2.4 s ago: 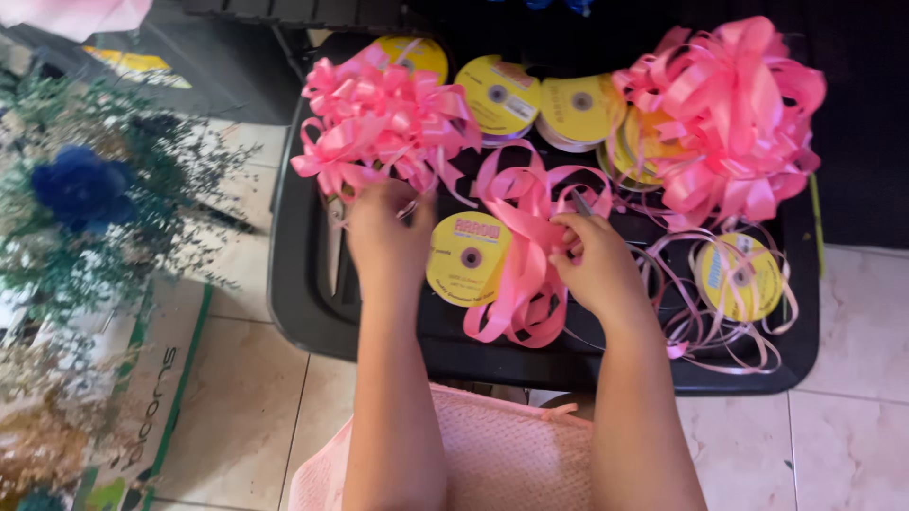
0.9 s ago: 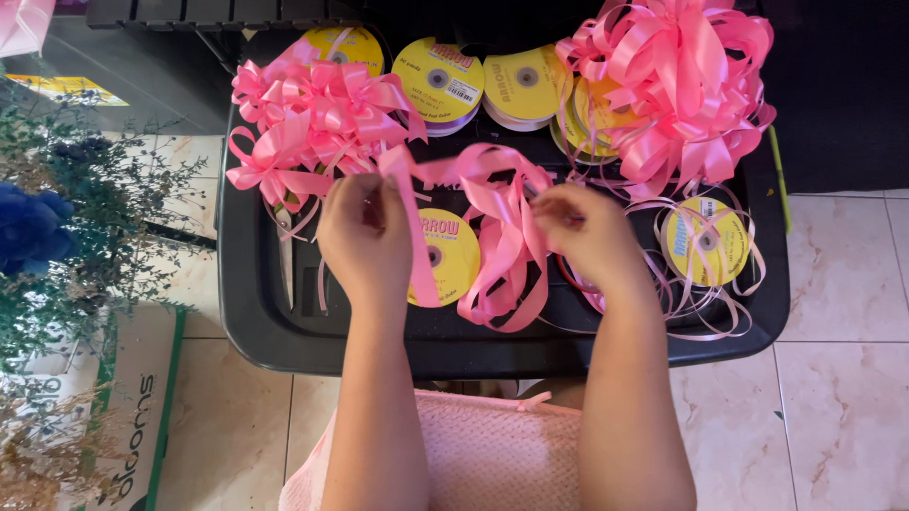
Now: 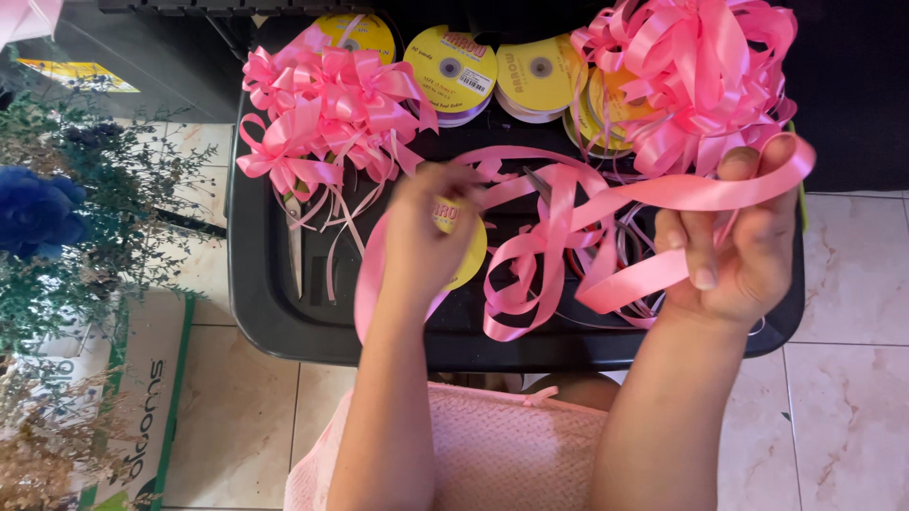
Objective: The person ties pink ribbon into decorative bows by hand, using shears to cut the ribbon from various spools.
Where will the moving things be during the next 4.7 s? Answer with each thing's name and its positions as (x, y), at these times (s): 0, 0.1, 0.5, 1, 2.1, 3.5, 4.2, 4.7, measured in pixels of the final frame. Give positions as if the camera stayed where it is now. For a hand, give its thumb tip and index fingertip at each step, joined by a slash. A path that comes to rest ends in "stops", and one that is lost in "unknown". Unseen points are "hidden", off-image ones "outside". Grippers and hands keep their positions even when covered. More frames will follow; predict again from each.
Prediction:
pink ribbon length for a bow: (682, 194) (682, 188) (652, 152) (650, 167) (614, 136) (478, 209) (512, 199) (487, 197)
tangle of loose pink ribbon strips: (528, 255) (528, 256) (529, 246) (487, 216) (474, 182) (512, 160) stops
left hand: (468, 201)/(484, 187) (529, 233)/(531, 230) (523, 320)/(504, 309) (385, 200)/(398, 212) (532, 289)/(524, 225) (444, 192)/(452, 202) (491, 202)/(502, 182) (446, 174)/(447, 168)
right hand: (757, 214)/(777, 149) (883, 262)/(787, 125) (818, 200)/(717, 108) (783, 186)/(691, 123) (643, 163)/(637, 133) (513, 223)/(519, 189) (526, 185)/(528, 184) (511, 237)/(511, 232)

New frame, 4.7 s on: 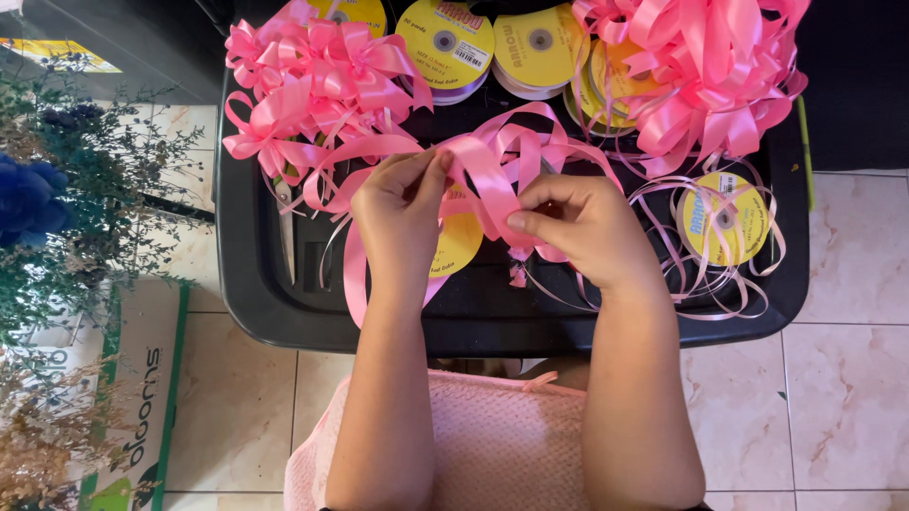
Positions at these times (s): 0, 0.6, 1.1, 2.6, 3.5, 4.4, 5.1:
pink ribbon length for a bow: (486, 182) (534, 206) (537, 201) (516, 215) (517, 168) (527, 180) (532, 178)
left hand: (443, 157)/(444, 152) (484, 179)/(501, 169) (471, 196)/(470, 193) (467, 169)/(480, 156) (516, 178)/(521, 171) (514, 202)/(512, 202) (519, 190)/(517, 185)
right hand: (511, 224)/(511, 218) (544, 242)/(537, 205) (554, 217)/(554, 204) (553, 261)/(551, 256) (531, 168)/(528, 200) (532, 189)/(537, 178) (531, 186)/(543, 176)

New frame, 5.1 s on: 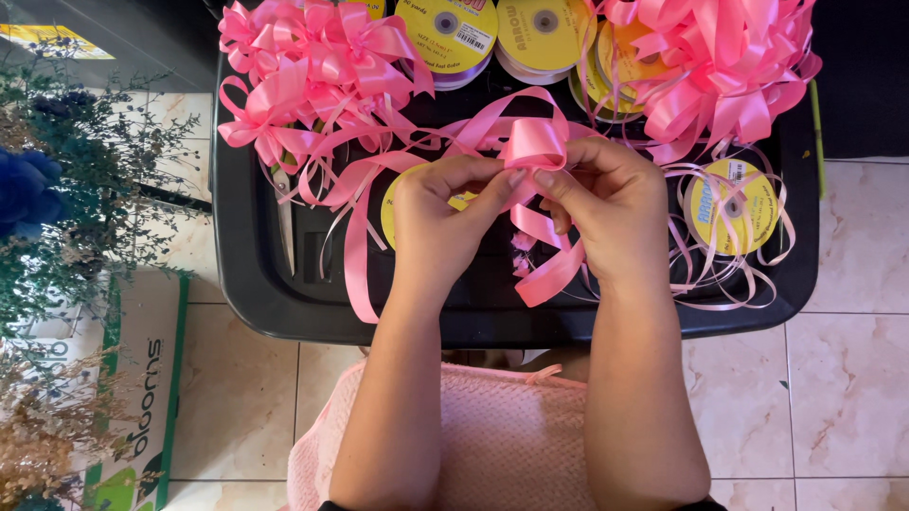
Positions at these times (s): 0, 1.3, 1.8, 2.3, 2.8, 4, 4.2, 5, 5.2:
pink ribbon length for a bow: (534, 163) (504, 166) (487, 173) (517, 170) (518, 170) (525, 185) (529, 184) (527, 187) (514, 189)
left hand: (521, 176)/(519, 171) (483, 166)/(486, 164) (414, 151)/(416, 170) (497, 180)/(495, 184) (507, 190)/(507, 199) (508, 203)/(507, 209) (511, 206)/(513, 211) (507, 206)/(510, 212) (488, 199)/(486, 201)
right hand: (533, 172)/(546, 161) (524, 193)/(527, 171) (613, 217)/(624, 188) (530, 188)/(525, 166) (529, 194)/(523, 159) (546, 192)/(537, 177) (547, 196)/(539, 178) (539, 202)/(536, 176) (549, 236)/(539, 173)

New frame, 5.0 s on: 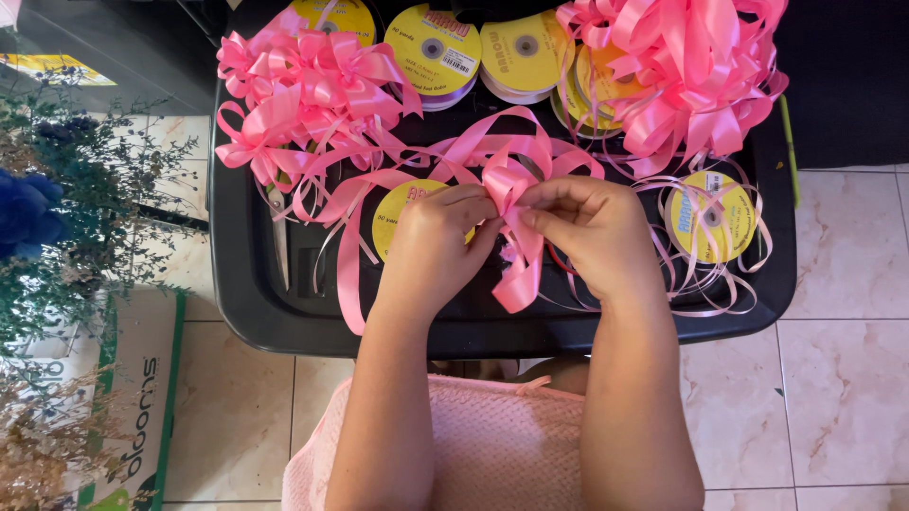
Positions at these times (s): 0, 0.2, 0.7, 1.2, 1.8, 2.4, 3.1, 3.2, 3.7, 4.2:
pink ribbon length for a bow: (511, 202) (499, 203) (477, 201) (511, 218) (502, 177) (515, 183) (528, 202) (528, 202) (522, 210) (514, 225)
left hand: (493, 220)/(496, 225) (475, 213)/(472, 215) (443, 216)/(442, 218) (457, 229)/(461, 231) (485, 193)/(477, 196) (524, 215)/(523, 224) (530, 215)/(524, 222) (530, 215)/(528, 218) (510, 227)/(512, 236) (504, 237)/(490, 253)
right hand: (523, 215)/(520, 191) (534, 248)/(522, 188) (570, 239)/(540, 161) (527, 267)/(507, 242) (623, 154)/(622, 153) (532, 195)/(518, 185) (550, 215)/(569, 217) (542, 215)/(565, 222) (549, 221)/(569, 184) (574, 229)/(592, 204)

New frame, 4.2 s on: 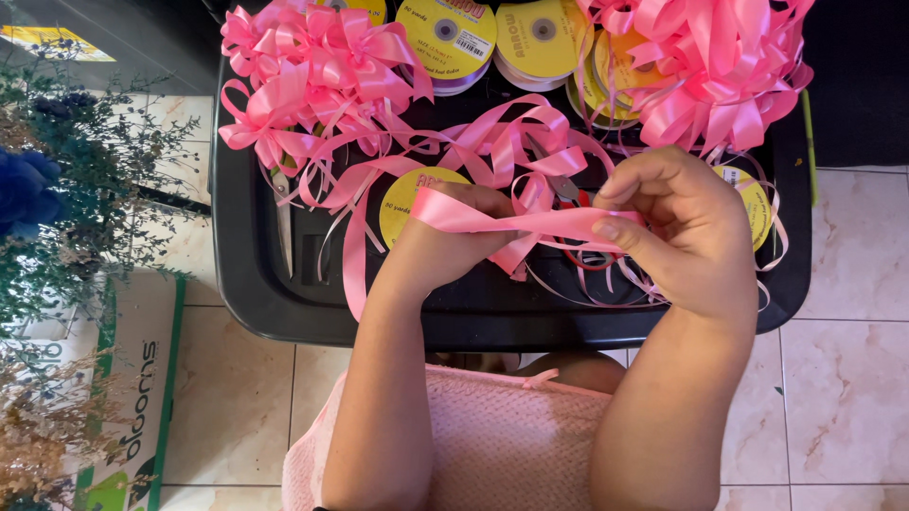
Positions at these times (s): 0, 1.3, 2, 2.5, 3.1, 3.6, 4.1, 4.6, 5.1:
pink ribbon length for a bow: (528, 216) (529, 188) (498, 178) (540, 186) (532, 181) (534, 179) (534, 189) (535, 192) (529, 200)
left hand: (517, 227)/(502, 244) (536, 199)/(533, 201) (488, 193)/(498, 180) (522, 202)/(538, 194) (525, 198)/(541, 190) (518, 193)/(532, 184) (545, 196)/(544, 193) (543, 191)/(540, 187) (528, 199)/(523, 215)
right hand: (592, 221)/(612, 196) (552, 197)/(552, 193) (580, 242)/(558, 213) (593, 224)/(580, 213) (571, 207)/(566, 207) (559, 209)/(578, 218) (533, 225)/(498, 237) (545, 202)/(563, 204) (536, 204)/(558, 171)

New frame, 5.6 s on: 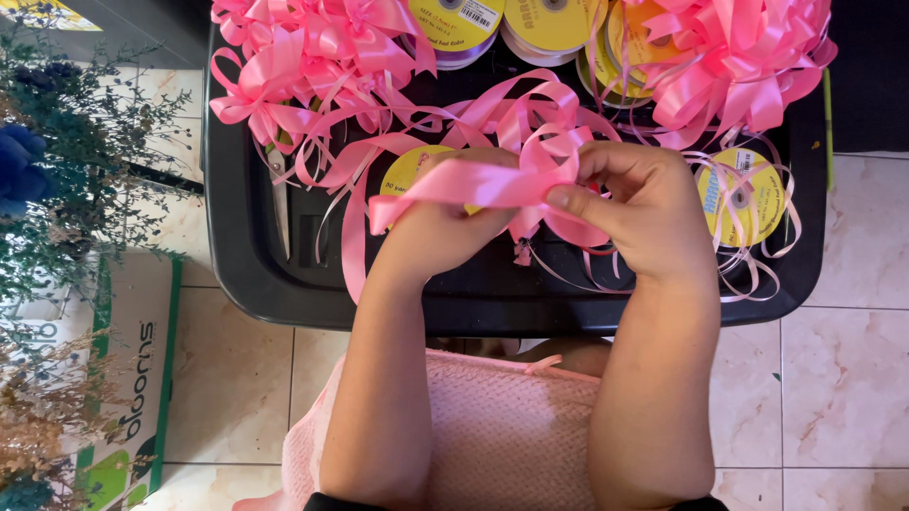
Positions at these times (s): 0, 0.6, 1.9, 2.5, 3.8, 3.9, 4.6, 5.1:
pink ribbon length for a bow: (540, 182) (554, 169) (602, 187) (573, 188) (546, 153) (546, 152) (544, 163) (538, 196)
left hand: (513, 202)/(515, 213) (469, 141)/(475, 165) (540, 186)/(540, 126) (489, 172)/(500, 164) (546, 172)/(538, 176) (545, 170)/(504, 204) (541, 176)/(501, 202) (516, 196)/(510, 197)
right hand: (548, 194)/(565, 189) (572, 178)/(583, 159) (632, 204)/(615, 167) (591, 203)/(586, 175) (558, 174)/(568, 155) (558, 176)/(569, 155) (561, 178)/(595, 123) (544, 206)/(563, 159)

